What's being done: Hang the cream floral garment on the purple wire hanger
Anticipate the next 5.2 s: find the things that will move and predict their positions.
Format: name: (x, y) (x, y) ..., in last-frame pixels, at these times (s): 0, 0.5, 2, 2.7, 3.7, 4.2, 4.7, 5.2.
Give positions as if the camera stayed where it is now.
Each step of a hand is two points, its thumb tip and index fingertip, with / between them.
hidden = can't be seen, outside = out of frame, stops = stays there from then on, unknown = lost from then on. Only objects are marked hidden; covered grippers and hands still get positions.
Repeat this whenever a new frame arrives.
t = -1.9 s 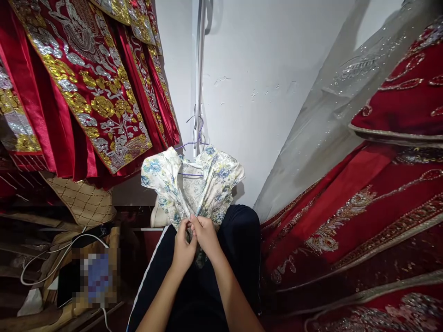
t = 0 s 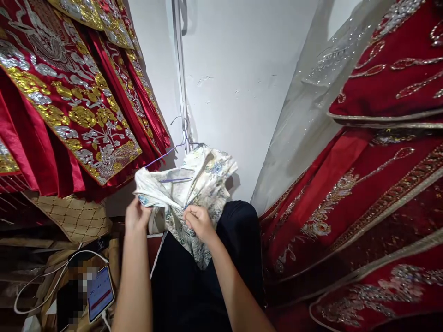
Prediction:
cream floral garment: (195, 201) (199, 211) (183, 233) (183, 215) (199, 200) (203, 196) (196, 212) (177, 237)
purple wire hanger: (176, 159) (176, 159) (176, 159) (201, 161) (187, 143) (192, 137) (160, 140) (158, 194)
left hand: (148, 193)/(152, 199) (174, 214)/(172, 218) (161, 232)/(159, 236) (157, 162)/(165, 153) (158, 160)/(160, 162) (180, 143)/(181, 139) (183, 159)/(186, 159) (146, 197)/(150, 200)
right hand: (187, 213)/(187, 220) (202, 227)/(203, 234) (202, 178)/(204, 184) (199, 192)/(194, 185) (240, 155)/(227, 161) (249, 147)/(240, 152) (214, 226)/(204, 201) (220, 191)/(222, 198)

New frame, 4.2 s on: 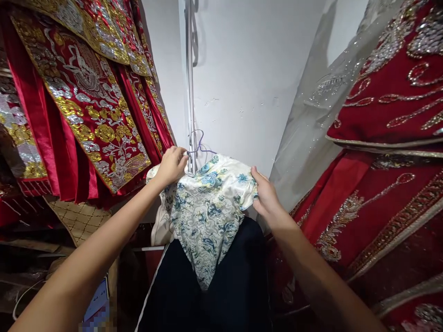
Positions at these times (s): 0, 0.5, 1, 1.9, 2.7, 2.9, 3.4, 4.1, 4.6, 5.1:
cream floral garment: (206, 210) (198, 226) (178, 250) (203, 220) (202, 217) (200, 214) (199, 224) (203, 219) (209, 222) (197, 230)
purple wire hanger: (198, 152) (169, 155) (164, 205) (195, 178) stops
left hand: (187, 157)/(188, 154) (189, 174)/(192, 173) (152, 207)/(156, 210) (202, 229)/(201, 239) (194, 190)/(189, 177) (196, 173)/(190, 160) (192, 186)/(188, 165) (197, 210)/(190, 193) (183, 177)/(178, 170) (153, 189)/(155, 189)
right hand: (251, 165)/(243, 169) (215, 241)/(207, 215) (222, 206)/(225, 214) (246, 189)/(243, 186) (201, 238)/(204, 243) (200, 237)/(203, 242) (196, 184)/(192, 183) (210, 167)/(211, 172) (261, 212)/(262, 217) (240, 224)/(244, 228)

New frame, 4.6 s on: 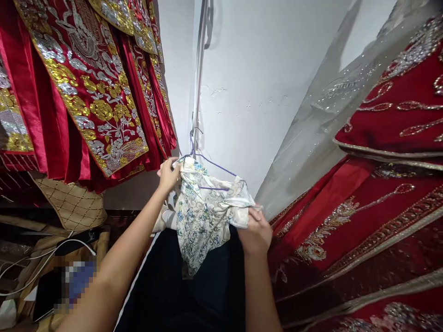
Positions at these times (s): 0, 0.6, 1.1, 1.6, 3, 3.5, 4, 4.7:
cream floral garment: (204, 214) (191, 221) (169, 241) (216, 287) (188, 223) (186, 221) (184, 218) (188, 217)
left hand: (182, 167)/(177, 159) (150, 176)/(151, 176) (140, 208)/(153, 197) (214, 254)/(228, 251) (141, 204)/(143, 205) (140, 196)/(140, 194) (142, 190)/(146, 187) (165, 169)/(172, 163)
right hand: (257, 209)/(258, 214) (234, 218)/(237, 223) (194, 221)/(181, 231) (211, 229)/(206, 231) (208, 194)/(207, 197) (213, 193)/(217, 195) (215, 193)/(219, 196) (215, 195)/(213, 195)

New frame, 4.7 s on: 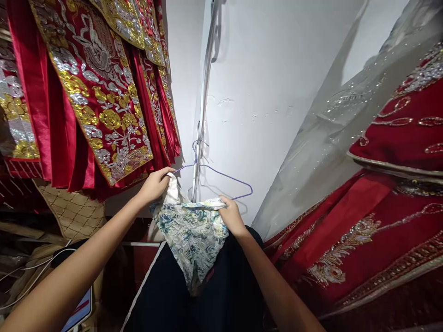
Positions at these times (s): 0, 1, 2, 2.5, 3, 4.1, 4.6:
cream floral garment: (192, 231) (201, 220) (135, 287) (190, 213) (185, 215) (191, 207) (191, 210)
purple wire hanger: (204, 181) (195, 165) (161, 204) (186, 167) (200, 170) stops
left hand: (170, 178)/(177, 172) (166, 175)/(170, 177) (196, 188)/(203, 183) (165, 214)/(168, 212) (178, 240)/(182, 236) (200, 250)/(202, 253) (193, 251)/(195, 259)
right hand: (221, 207)/(219, 207) (230, 177)/(228, 176) (202, 222)/(203, 194) (218, 189)/(225, 165) (200, 215)/(204, 220) (203, 235)/(201, 250) (195, 243)/(196, 254)

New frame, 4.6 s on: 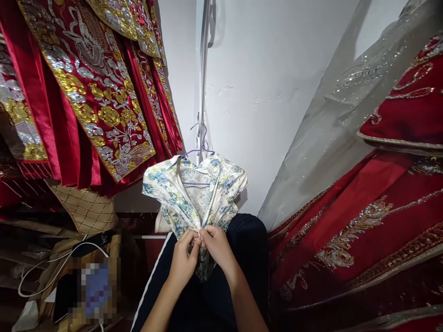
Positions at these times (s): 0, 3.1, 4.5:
cream floral garment: (195, 201) (209, 268) (197, 213)
left hand: (200, 240)/(202, 247) (206, 218)/(217, 241) (163, 164)/(167, 163)
right hand: (201, 232)/(203, 242) (198, 254)/(194, 251) (233, 190)/(233, 194)

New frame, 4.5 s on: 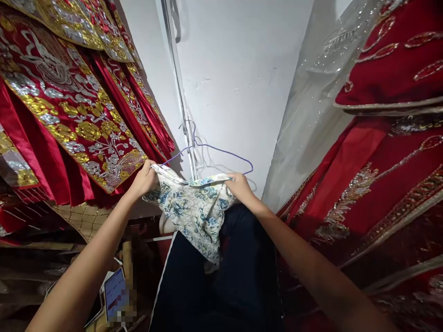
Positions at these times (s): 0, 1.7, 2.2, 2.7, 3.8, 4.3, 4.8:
cream floral garment: (194, 210) (204, 193) (208, 193) (210, 214) (168, 245) (188, 204) (189, 204)
purple wire hanger: (202, 161) (190, 141) (196, 135) (196, 166) (175, 206) (182, 147) (182, 146)
left hand: (154, 168)/(158, 167) (159, 153)/(165, 152) (184, 147)/(185, 139) (186, 171)/(188, 168) unknown
right hand: (226, 182)/(226, 186) (242, 142)/(239, 147) (243, 144)/(237, 145) (235, 186)/(226, 186) (212, 195)/(205, 177) (206, 150)/(209, 136) (207, 151)/(210, 137)

